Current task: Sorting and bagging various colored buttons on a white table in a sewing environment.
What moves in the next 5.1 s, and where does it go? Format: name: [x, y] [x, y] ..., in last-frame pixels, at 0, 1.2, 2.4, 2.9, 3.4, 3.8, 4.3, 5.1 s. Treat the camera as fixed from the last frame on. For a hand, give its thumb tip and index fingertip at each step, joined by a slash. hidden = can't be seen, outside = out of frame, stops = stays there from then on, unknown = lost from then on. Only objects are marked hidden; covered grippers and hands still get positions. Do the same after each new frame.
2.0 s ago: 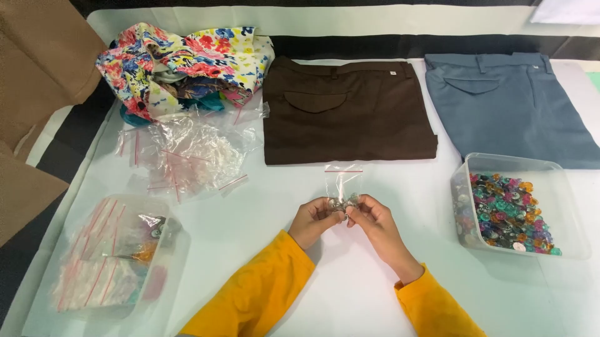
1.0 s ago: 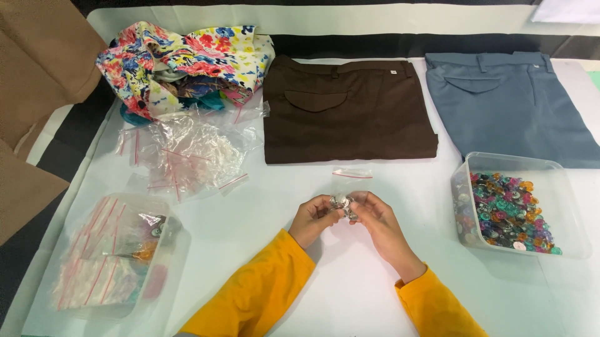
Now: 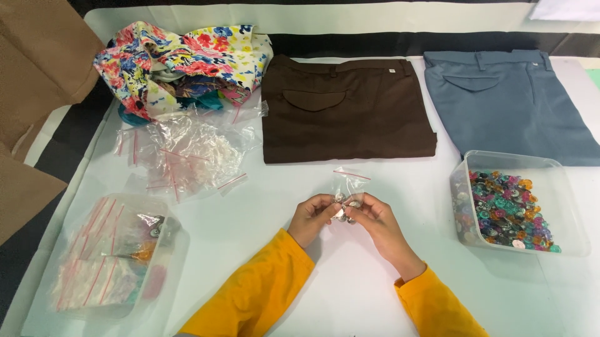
small zip bag of silver buttons: [346, 198] [354, 197] [349, 198] [345, 207] [356, 200] [357, 202] [359, 205] [357, 200]
left hand: [339, 206]/[340, 203] [348, 214]/[345, 202] [349, 226]/[347, 218] [343, 226]/[338, 219] [351, 222]/[347, 210] [352, 222]/[349, 210] [352, 226]/[349, 220] [347, 214]/[345, 205]
right hand: [345, 209]/[342, 203] [352, 204]/[355, 201] [348, 210]/[349, 204] [348, 214]/[348, 206] [354, 207]/[358, 205] [355, 211]/[354, 203] stops

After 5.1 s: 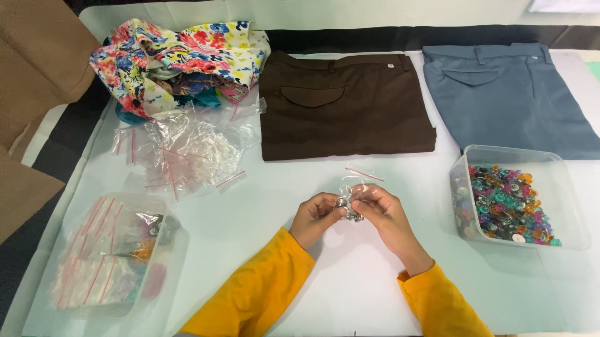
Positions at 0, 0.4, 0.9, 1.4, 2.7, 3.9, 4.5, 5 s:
left hand: [346, 211]/[344, 203] [345, 218]/[347, 200] [338, 217]/[338, 211] [339, 209]/[340, 202] [350, 222]/[346, 212] [350, 224]/[348, 212] [352, 223]/[350, 218] [348, 210]/[348, 206]
right hand: [352, 203]/[352, 198] [352, 205]/[352, 198] [336, 222]/[337, 206] [347, 210]/[349, 194] [351, 205]/[355, 201] [357, 206]/[352, 199] [354, 212]/[353, 198] [358, 205]/[358, 197]

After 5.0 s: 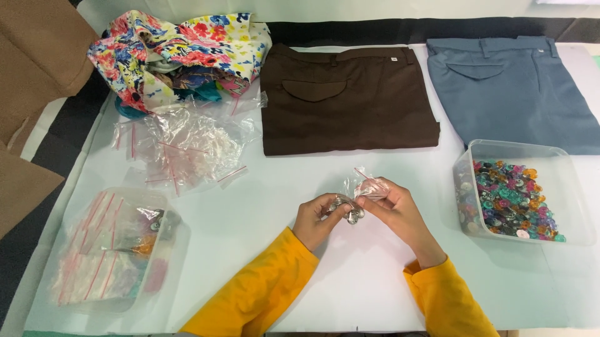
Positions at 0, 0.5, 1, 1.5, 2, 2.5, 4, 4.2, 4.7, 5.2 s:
small zip bag of silver buttons: [353, 198] [350, 195] [350, 198] [344, 202] [346, 206] [350, 203] [344, 211] stops
left hand: [349, 206]/[349, 202] [344, 200]/[345, 199] [355, 216]/[348, 194] [349, 214]/[346, 200] [359, 223]/[353, 199] [348, 207]/[345, 200] [333, 195]/[335, 190] [333, 197]/[334, 193] stops
right hand: [359, 202]/[359, 193] [351, 209]/[352, 195] [361, 200]/[358, 190] [351, 207]/[349, 192] [356, 206]/[354, 190] [361, 198]/[357, 190] [358, 198]/[351, 197] [359, 195]/[355, 197] [363, 190]/[360, 194] [356, 195]/[354, 197]

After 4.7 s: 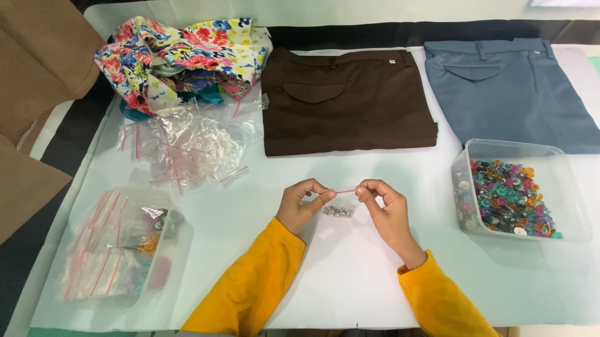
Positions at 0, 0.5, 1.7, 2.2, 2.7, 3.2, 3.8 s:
left hand: [332, 194]/[330, 196] [335, 194]/[334, 195] [335, 196]/[332, 195] [330, 190]/[328, 196] [340, 200]/[339, 200] [336, 197]/[337, 195] [322, 182]/[327, 184]
right hand: [360, 189]/[357, 192] [353, 193]/[351, 195] [352, 196]/[347, 196] [353, 193]/[349, 194] [345, 200]/[343, 202] [350, 197]/[341, 201] [336, 209]/[332, 206]

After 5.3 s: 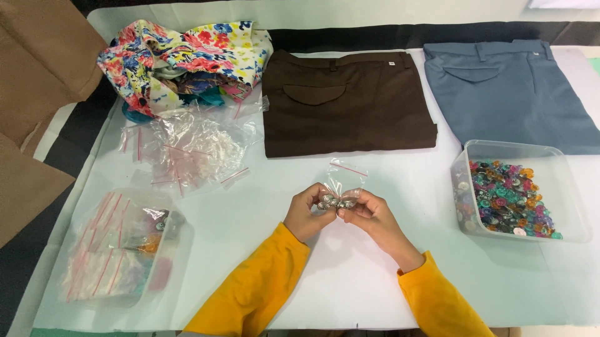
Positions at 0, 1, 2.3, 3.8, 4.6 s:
small zip bag of silver buttons: [340, 190] [337, 189] [162, 233] [145, 234] [139, 245]
left hand: [335, 210]/[334, 201] [336, 207]/[335, 198] [154, 236]/[155, 226] [139, 241]/[139, 223] [135, 272]/[109, 245]
right hand: [338, 212]/[337, 203] [348, 203]/[341, 201] [157, 226]/[153, 221] [147, 224]/[136, 216] [144, 236]/[139, 227]

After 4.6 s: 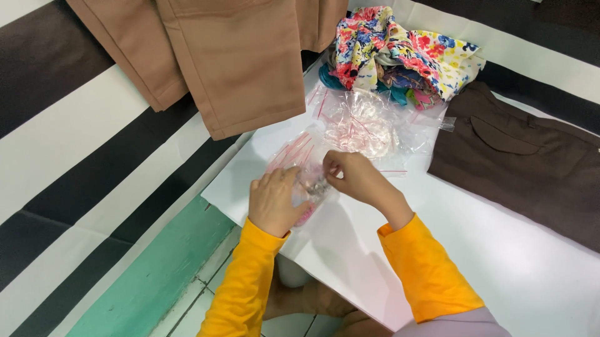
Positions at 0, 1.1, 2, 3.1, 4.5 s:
small zip bag of silver buttons: [319, 183] [312, 192] [302, 189] [307, 184] [308, 178]
left hand: [306, 202]/[297, 170] [298, 208]/[289, 184] [290, 183]/[285, 183] [280, 184]/[277, 188] [287, 174]/[284, 179]
right hand: [327, 179]/[325, 170] [322, 192]/[311, 192] [305, 185]/[306, 175] [315, 167]/[314, 155] [321, 165]/[323, 151]

